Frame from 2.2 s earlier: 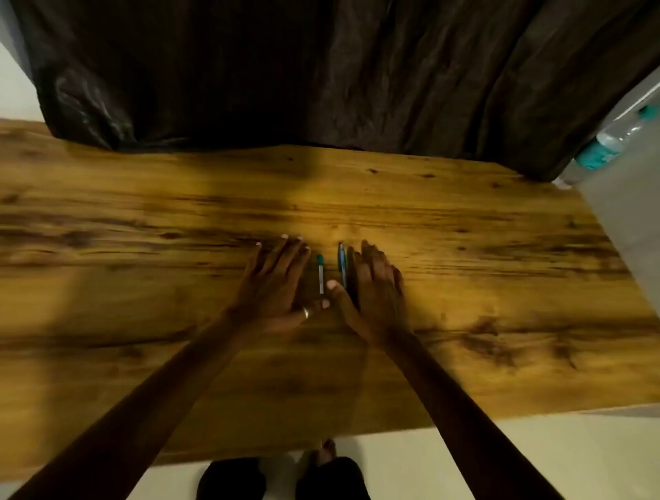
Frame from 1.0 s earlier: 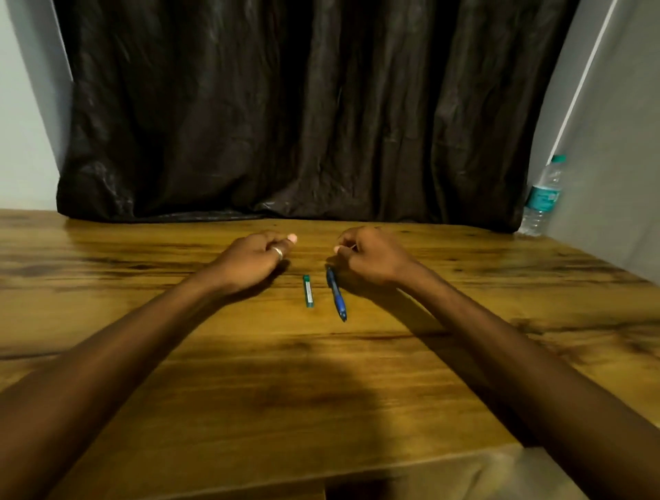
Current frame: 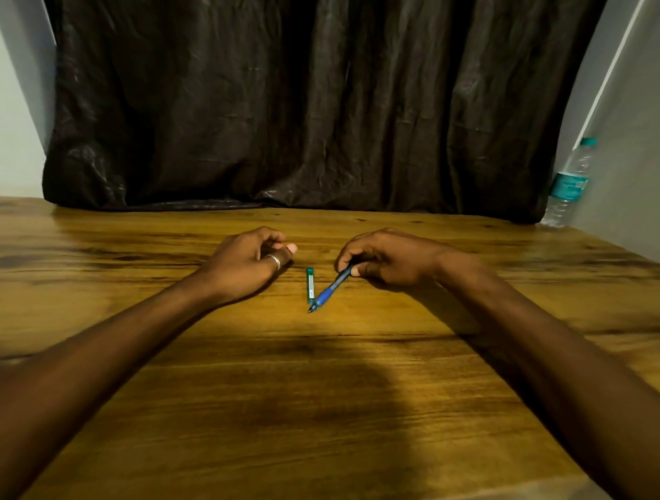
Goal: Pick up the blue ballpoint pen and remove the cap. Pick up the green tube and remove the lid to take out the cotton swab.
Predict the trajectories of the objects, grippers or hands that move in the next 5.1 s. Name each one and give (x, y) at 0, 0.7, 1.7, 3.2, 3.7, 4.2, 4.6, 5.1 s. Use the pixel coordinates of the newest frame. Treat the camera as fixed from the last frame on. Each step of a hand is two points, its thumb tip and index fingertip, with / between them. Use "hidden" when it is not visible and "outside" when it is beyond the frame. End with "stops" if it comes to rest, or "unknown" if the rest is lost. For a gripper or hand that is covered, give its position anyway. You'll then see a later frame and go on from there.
blue pen: (332, 288) (308, 253) (304, 235) (295, 231) (298, 235) (299, 234) (291, 229) (292, 229)
tiny white pen end plug: hidden hidden hidden (335, 232) (340, 237) (345, 248) (348, 256) (354, 264)
left hand: (293, 246)/(287, 233) (289, 233)/(290, 224) (285, 244)/(290, 226) (278, 237)/(283, 219) (282, 241)/(288, 223) (282, 242)/(289, 225) (276, 237)/(280, 220) (277, 237)/(281, 219)
right hand: (353, 268)/(338, 271) (337, 241)/(327, 242) (345, 237)/(340, 229) (341, 263)/(337, 239) (344, 238)/(339, 235) (344, 236)/(341, 235) (353, 255)/(351, 257) (360, 262)/(351, 262)

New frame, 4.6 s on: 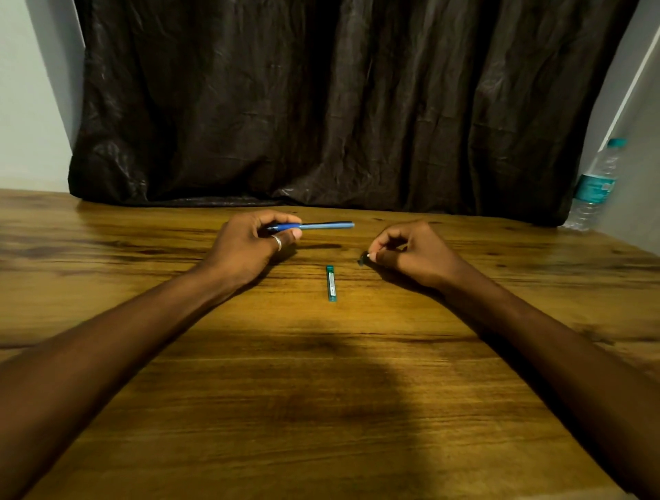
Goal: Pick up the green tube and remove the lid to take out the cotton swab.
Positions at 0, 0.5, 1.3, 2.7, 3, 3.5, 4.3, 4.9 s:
blue pen: (312, 226) (313, 226) (315, 227) (283, 216) (288, 215) (295, 218) (286, 213) (286, 216)
green tube with white label: (331, 285) (331, 285) (331, 285) (330, 286) (321, 282) (327, 247) (322, 232) (323, 232)
small green tube lid: (330, 268) (330, 268) (330, 268) hidden hidden hidden (341, 230) (343, 229)
left hand: (297, 234)/(302, 216) (298, 233)/(302, 216) (299, 233)/(304, 214) (289, 223)/(288, 206) (294, 221)/(295, 205) (322, 238)/(315, 208) (314, 236)/(307, 203) (314, 238)/(309, 206)
right hand: (373, 254)/(371, 255) (380, 261)/(371, 260) (378, 237)/(368, 224) (334, 276)/(314, 272) (332, 275)/(322, 275) (339, 244)/(335, 236) (347, 232)/(341, 217) (347, 233)/(343, 232)

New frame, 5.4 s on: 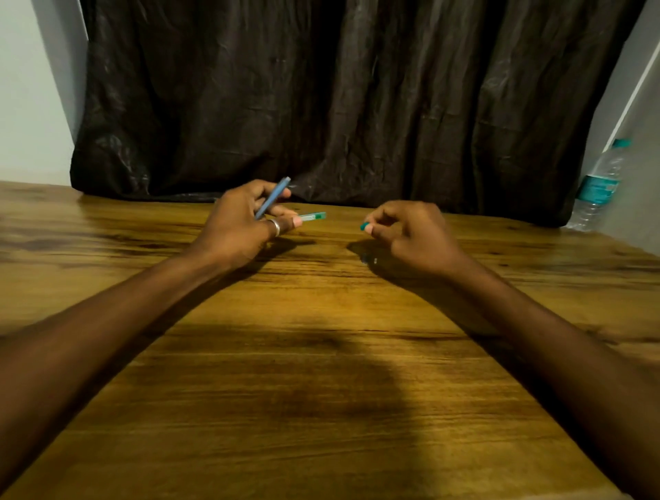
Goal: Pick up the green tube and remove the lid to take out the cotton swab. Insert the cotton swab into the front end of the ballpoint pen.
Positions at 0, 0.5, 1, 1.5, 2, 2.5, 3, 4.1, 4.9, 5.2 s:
blue pen: (269, 202) (266, 196) (268, 198) (282, 208) (280, 204) (278, 195) (270, 192) (272, 231) (283, 246) (283, 232)
green tube with white label: (306, 218) (301, 210) (302, 212) (314, 227) (318, 225) (313, 216) (309, 213) (301, 254) (304, 260) (300, 259)
small green tube lid: (364, 226) (355, 236) (345, 248) (335, 258) stops
thin swab stick: hidden hidden hidden hidden hidden hidden (329, 234) (368, 217) (356, 225) (357, 224)
left hand: (297, 223)/(289, 192) (294, 212)/(280, 184) (296, 214)/(281, 186) (309, 229)/(300, 197) (313, 227)/(303, 199) (314, 212)/(302, 188) (307, 205)/(295, 187) (297, 254)/(298, 239) (302, 261)/(306, 252) (317, 249)/(308, 245)
right hand: (366, 225)/(362, 225) (325, 253)/(333, 249) (336, 262)/(333, 251) (342, 222)/(336, 209) (340, 236)/(335, 226) (333, 242)/(329, 230) (334, 240)/(332, 229) (380, 213)/(382, 201) (375, 218)/(374, 204) (376, 216)/(375, 202)

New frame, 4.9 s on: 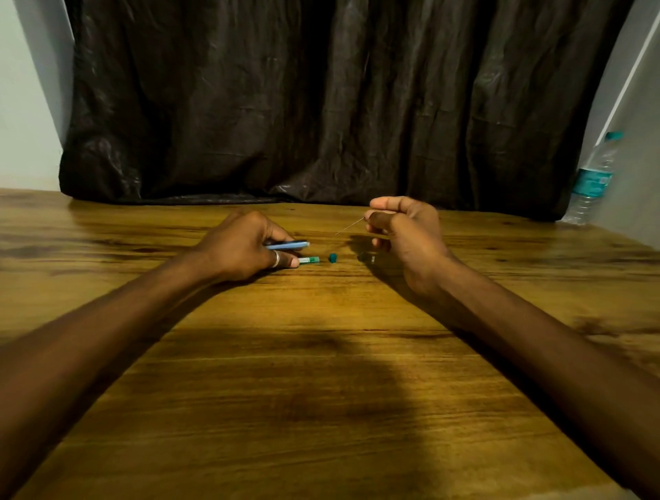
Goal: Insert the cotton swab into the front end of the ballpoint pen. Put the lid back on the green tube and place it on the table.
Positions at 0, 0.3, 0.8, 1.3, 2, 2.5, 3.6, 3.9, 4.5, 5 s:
blue pen: (278, 246) (278, 233) (287, 228) (292, 244) (290, 245) (291, 247) (283, 229) (275, 244) (275, 245) (269, 226)
green tube with white label: (301, 261) (296, 260) (296, 260) (296, 260) (296, 260) (296, 260) (296, 260) (299, 259) (300, 261) (298, 238)
thin swab stick: (353, 224) (353, 222) (353, 214) (345, 214) (340, 218) (333, 222) hidden hidden hidden hidden
left hand: (298, 261)/(302, 252) (314, 249)/(304, 245) (298, 214)/(315, 212) (309, 233)/(326, 225) (309, 232)/(325, 224) (310, 233)/(327, 225) (307, 233)/(308, 233) (297, 251)/(291, 256) (294, 258)/(296, 253) (290, 241)/(291, 238)
right hand: (371, 216)/(370, 202) (372, 214)/(371, 200) (372, 205)/(374, 194) (364, 207)/(369, 194) (361, 208)/(365, 196) (349, 216)/(353, 204) (352, 218)/(346, 208) (350, 221)/(344, 211) (350, 226)/(343, 219) (335, 254)/(323, 242)

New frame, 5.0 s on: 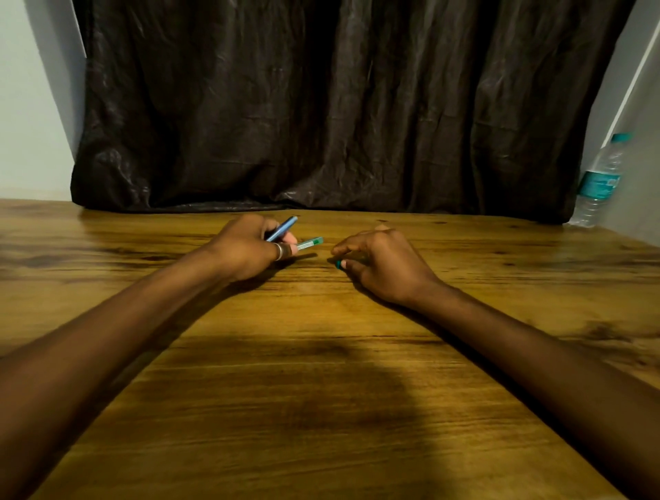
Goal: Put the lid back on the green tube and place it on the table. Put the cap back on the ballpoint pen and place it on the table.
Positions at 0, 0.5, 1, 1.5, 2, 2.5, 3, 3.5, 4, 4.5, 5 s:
blue pen: (276, 233) (284, 230) (289, 232) (290, 232) (293, 229) (294, 249) (293, 252) (298, 245) (299, 246) (317, 246) (320, 246)
green tube with white label: (305, 244) (313, 241) (322, 243) (321, 244) (326, 238) (322, 260) (321, 272) stops
small green tube lid: (339, 264) (343, 236) (342, 236) (340, 238) (344, 233) (341, 256) (339, 270) stops
tiny white pen end plug: (380, 265) (380, 265) (380, 265) (380, 265) (380, 265) (380, 265) (380, 265) (381, 265) (381, 264) (360, 228) (347, 233)
left hand: (297, 248)/(298, 245) (306, 245)/(309, 242) (311, 247)/(315, 244) (310, 248)/(314, 247) (319, 244)/(318, 237) (316, 263)/(315, 261) (321, 266)/(314, 260) (329, 245)/(323, 242) (332, 249)/(324, 244) (326, 236)/(338, 253) (328, 236)/(343, 244)
right hand: (342, 260)/(330, 248) (347, 239)/(341, 231) (347, 239)/(341, 230) (342, 242)/(338, 232) (350, 237)/(345, 229) (365, 222)/(361, 222) (374, 233)/(367, 230) (381, 262)/(373, 258) (382, 259)/(374, 259) (363, 231)/(360, 216) (353, 233)/(350, 218)

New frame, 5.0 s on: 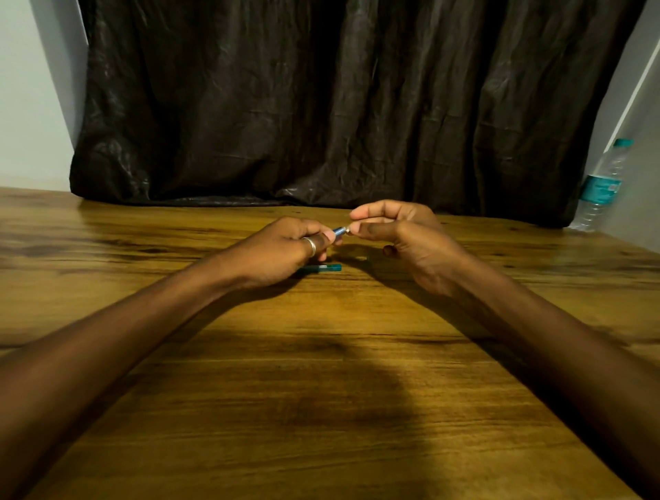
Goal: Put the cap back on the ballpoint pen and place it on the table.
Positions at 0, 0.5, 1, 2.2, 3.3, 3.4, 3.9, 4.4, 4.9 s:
translucent pen cap: hidden hidden hidden (360, 218) (349, 230) (347, 230) (343, 232) (341, 235) (345, 228)
left hand: (328, 232)/(343, 241) (328, 234)/(337, 249) (327, 235)/(340, 250) (329, 232)/(341, 244) (331, 239)/(334, 258) (331, 239)/(336, 257) (330, 239)/(335, 259) (329, 240)/(337, 258) (329, 235)/(336, 252)
right hand: (353, 230)/(351, 215) (353, 231)/(351, 216) (348, 230)/(350, 216) (365, 217)/(363, 211) (356, 235)/(351, 224) (354, 234)/(349, 223) (348, 238)/(345, 227) (348, 240)/(342, 230) (349, 229)/(347, 217)

